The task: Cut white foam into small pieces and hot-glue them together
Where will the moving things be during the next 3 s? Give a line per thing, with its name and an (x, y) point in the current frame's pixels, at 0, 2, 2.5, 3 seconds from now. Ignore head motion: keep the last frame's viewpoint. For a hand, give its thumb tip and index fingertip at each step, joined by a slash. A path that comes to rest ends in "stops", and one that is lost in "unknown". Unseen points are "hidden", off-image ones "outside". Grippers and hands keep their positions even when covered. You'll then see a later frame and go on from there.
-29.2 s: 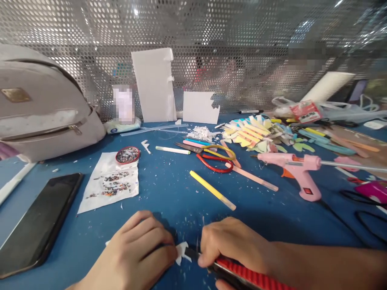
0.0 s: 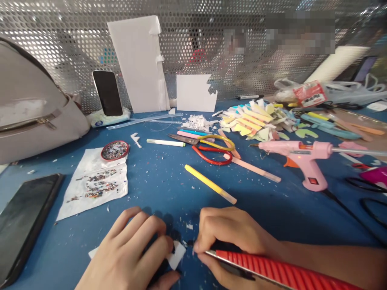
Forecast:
red utility knife: (284, 273) (290, 247) (292, 245) (289, 251)
right hand: (205, 255)/(206, 257) (202, 247)/(203, 246) (202, 249)/(204, 247) (202, 260)/(202, 256)

